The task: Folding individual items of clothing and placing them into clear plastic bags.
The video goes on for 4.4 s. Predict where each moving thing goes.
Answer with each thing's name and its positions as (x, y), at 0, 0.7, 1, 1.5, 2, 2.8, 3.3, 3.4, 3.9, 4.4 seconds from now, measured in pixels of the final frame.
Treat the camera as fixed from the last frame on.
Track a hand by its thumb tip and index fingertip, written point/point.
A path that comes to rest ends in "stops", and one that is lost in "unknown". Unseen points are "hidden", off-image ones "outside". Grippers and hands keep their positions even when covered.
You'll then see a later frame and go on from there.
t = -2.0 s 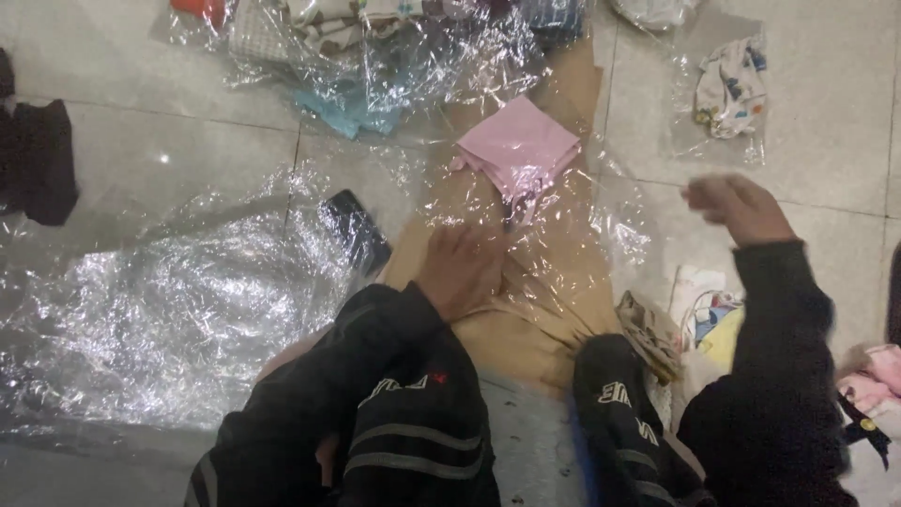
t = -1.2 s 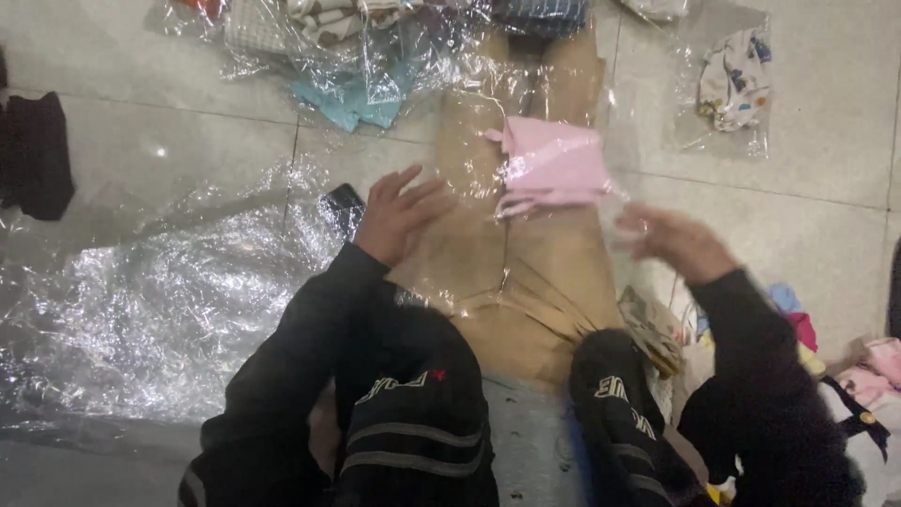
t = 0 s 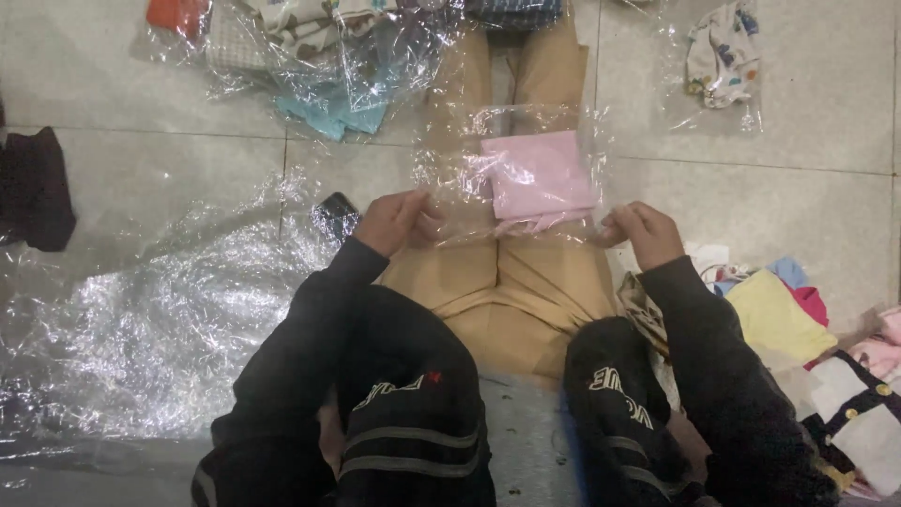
pink garment: (538, 180) (525, 192) (524, 186) (520, 189) (526, 154) outside outside outside outside hidden
clear plastic bag: (510, 177) (500, 189) (511, 181) (503, 188) (492, 156) outside outside outside hidden hidden
yellow garment: (777, 318) (777, 318) (777, 318) (777, 318) (777, 318) (777, 318) (780, 299) (759, 295) (772, 205) (519, 181)
left hand: (424, 196)/(439, 219) (440, 184)/(419, 152) (497, 177)/(489, 144) (438, 148)/(415, 133) (372, 133)/(364, 131) (498, 209)/(502, 198) (503, 210)/(509, 205) (494, 212)/(500, 207) (535, 189)/(533, 162) (433, 180)/(430, 188)
right hand: (618, 208)/(605, 224) (530, 199)/(518, 170) (534, 181)/(531, 148) (575, 148)/(597, 131) (621, 104)/(627, 102) (599, 192)/(607, 172) (712, 291)/(733, 296) (718, 285)/(730, 291) (842, 212)/(811, 200) (601, 179)/(611, 166)

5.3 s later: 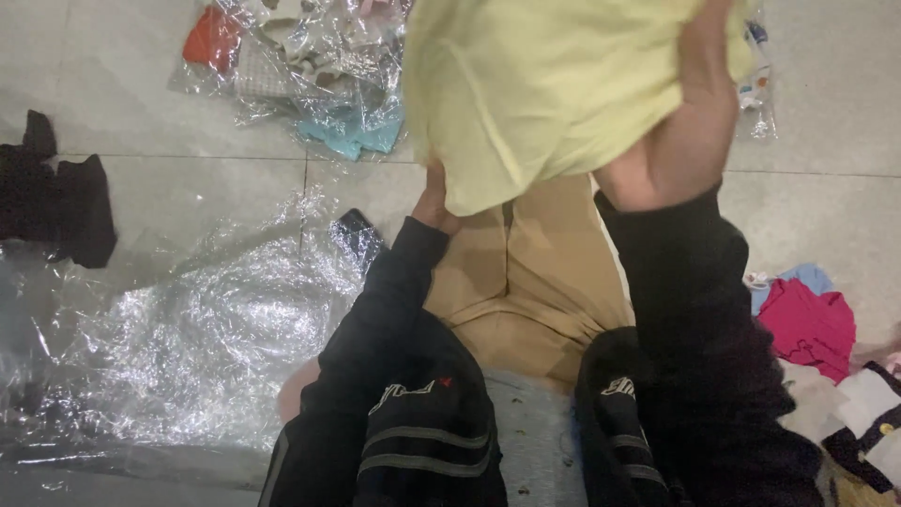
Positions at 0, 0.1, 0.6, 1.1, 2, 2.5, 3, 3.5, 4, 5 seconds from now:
yellow garment: (556, 85) (582, 99) (546, 171) (556, 154) (541, 172) (539, 174) (527, 187) (534, 188) (548, 187) (572, 182)
clear plastic bag: hidden hidden hidden hidden hidden (164, 354) (164, 354) (157, 355) (202, 322) (471, 156)
left hand: (439, 160)/(468, 143) (448, 165)/(460, 146) (457, 160)/(446, 163) (511, 139)/(533, 143) (556, 197)/(538, 162) (462, 238)/(418, 211) (363, 267)/(347, 262) (324, 247)/(312, 233) (316, 247)/(312, 251) (546, 193)/(484, 125)
right hand: (704, 17)/outside (719, 65)/(662, 16) (652, 165)/(635, 154) (576, 167)/(577, 140) (557, 169)/(568, 140) (557, 215)/(575, 179) (556, 231)/(571, 194) (554, 235)/(560, 202) (561, 235)/(568, 200) (540, 170)/(521, 157)

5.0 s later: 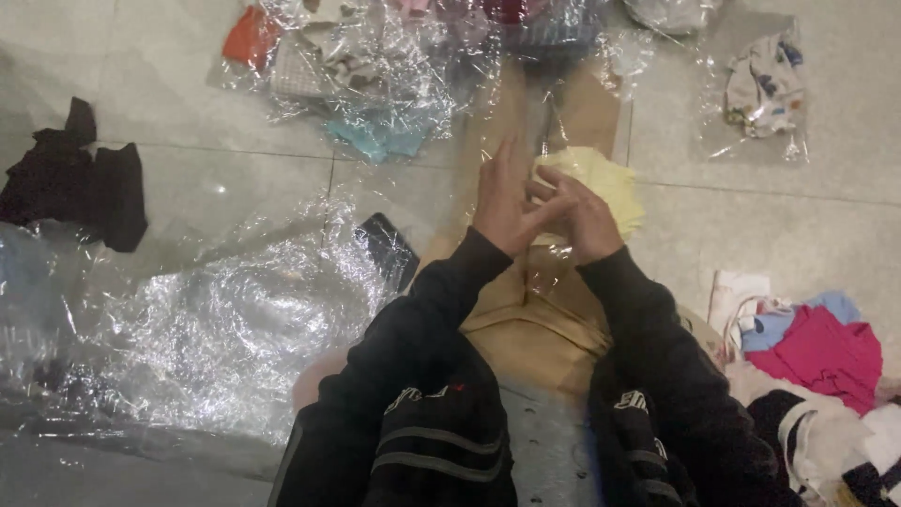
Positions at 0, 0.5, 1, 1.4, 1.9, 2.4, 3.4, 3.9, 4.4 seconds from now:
yellow garment: (591, 190) (591, 190) (578, 194) (676, 193) (644, 207) (652, 246) (544, 130) (546, 123) (542, 129)
clear plastic bag: (521, 148) (709, 129) (696, 139) (560, 150) (510, 161) (546, 151) (549, 156) (562, 163) (545, 173)
left hand: (567, 202)/(512, 133) (490, 166)/(490, 159) (518, 189)/(525, 159) (532, 186)/(540, 153) (560, 180)/(568, 149) (595, 213)/(610, 176) (543, 245)/(552, 230) (516, 242)/(529, 208) (517, 249)/(516, 203)
right hand: (563, 179)/(544, 167) (587, 211)/(571, 202) (592, 186)/(606, 189) (696, 206)/(728, 181) (674, 231)/(697, 191) (680, 252)/(688, 219) (650, 272)/(629, 270) (651, 195)/(659, 153) (654, 185)/(650, 167)

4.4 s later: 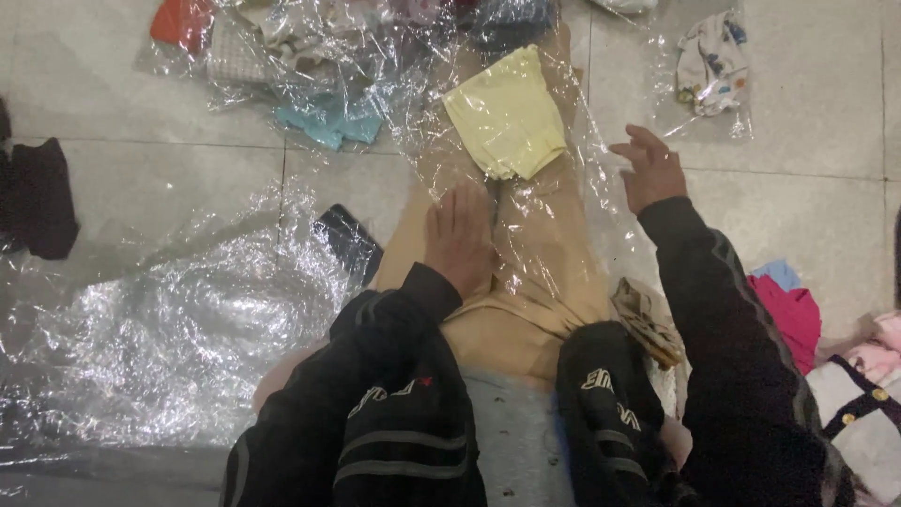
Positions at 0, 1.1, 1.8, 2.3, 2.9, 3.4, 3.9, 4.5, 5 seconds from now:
yellow garment: (507, 114) (526, 100) (531, 172) (527, 182) (510, 187) (534, 187) (635, 126) (627, 67) (627, 67)
clear plastic bag: (514, 166) (511, 105) (511, 177) (508, 186) (493, 185) (509, 197) (605, 133) (627, 88) (627, 88)
beige long-sleeved shirt: (646, 320) (646, 320) (646, 320) (646, 320) (646, 320) (646, 320) (646, 320) (646, 320) (681, 281)
left hand: (487, 239)/(484, 192) (395, 120)/(408, 105) (424, 204)/(432, 225) (422, 184)/(419, 212) (453, 162)/(421, 132) (447, 155)/(435, 156) (493, 145)/(499, 133) (587, 254)/(604, 235) (524, 217)/(533, 214)
right hand: (618, 169)/(614, 150) (639, 109)/(654, 106) (617, 215)/(619, 227) (607, 215)/(629, 194) (520, 153)/(546, 116) (600, 166)/(609, 147) (737, 113)/(751, 100) (646, 200)/(648, 191) (665, 273)/(666, 276)

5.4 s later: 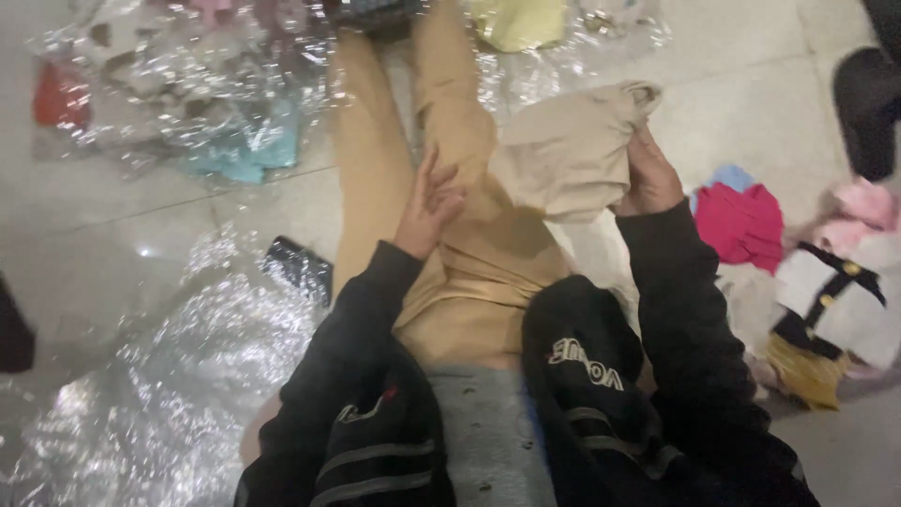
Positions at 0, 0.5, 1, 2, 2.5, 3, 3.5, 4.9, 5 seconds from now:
beige long-sleeved shirt: (574, 152) (367, 223) (370, 188) (358, 195) (359, 208) (303, 35) (356, 160) (169, 121) hidden
left hand: (459, 195)/(438, 148) (456, 190)/(454, 178) (335, 171)/(344, 146) (330, 184)/(322, 176) (368, 172)/(356, 167) unknown
right hand: (620, 147)/(608, 137) (459, 191)/(473, 165) (561, 119)/(562, 110) (466, 87)/(478, 54) (520, 138)/(519, 134) outside outside (536, 27)/(551, 2) (550, 118)/(560, 54)

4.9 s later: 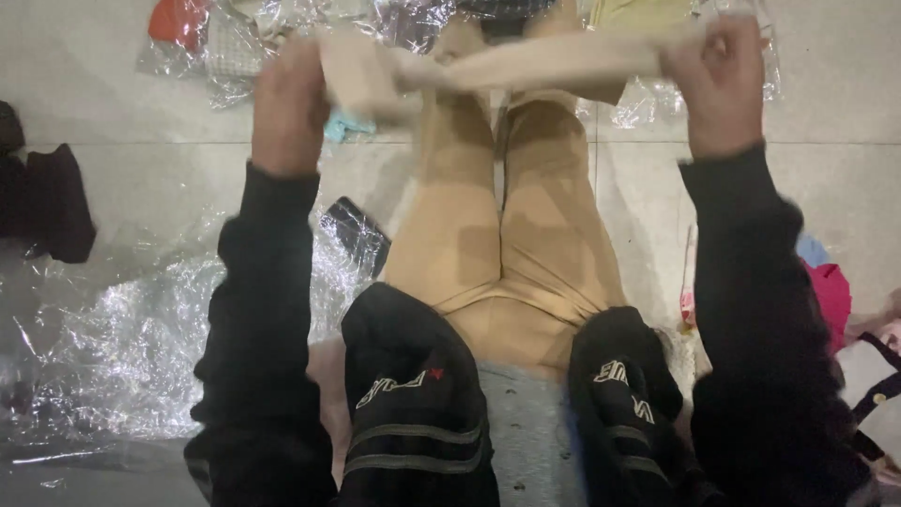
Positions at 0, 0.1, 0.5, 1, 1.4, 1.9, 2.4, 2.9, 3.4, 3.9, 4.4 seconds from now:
beige long-sleeved shirt: (514, 65) (518, 124) (504, 174) (483, 174) (489, 159) (505, 147) (507, 147) (505, 161) (505, 171) (493, 166) (486, 159)
left hand: (322, 87)/(338, 57) (351, 165)/(354, 182) (419, 242)/(419, 247) (447, 125)/(440, 138) (431, 160)/(424, 139) (428, 172)/(437, 169) (432, 179)/(425, 166) (421, 187)/(424, 183) (438, 92)/(419, 75) (458, 87)/(466, 75) (446, 98)/(456, 91)
right hand: (677, 58)/(702, 37) (664, 147)/(697, 88) (624, 236)/(609, 229) (474, 171)/(480, 107) (487, 90)/(489, 66) (574, 174)/(577, 138) (601, 181)/(607, 181) (598, 183)/(615, 173) (576, 126)/(590, 104) (551, 81)/(549, 87) (496, 34)/(496, 21)

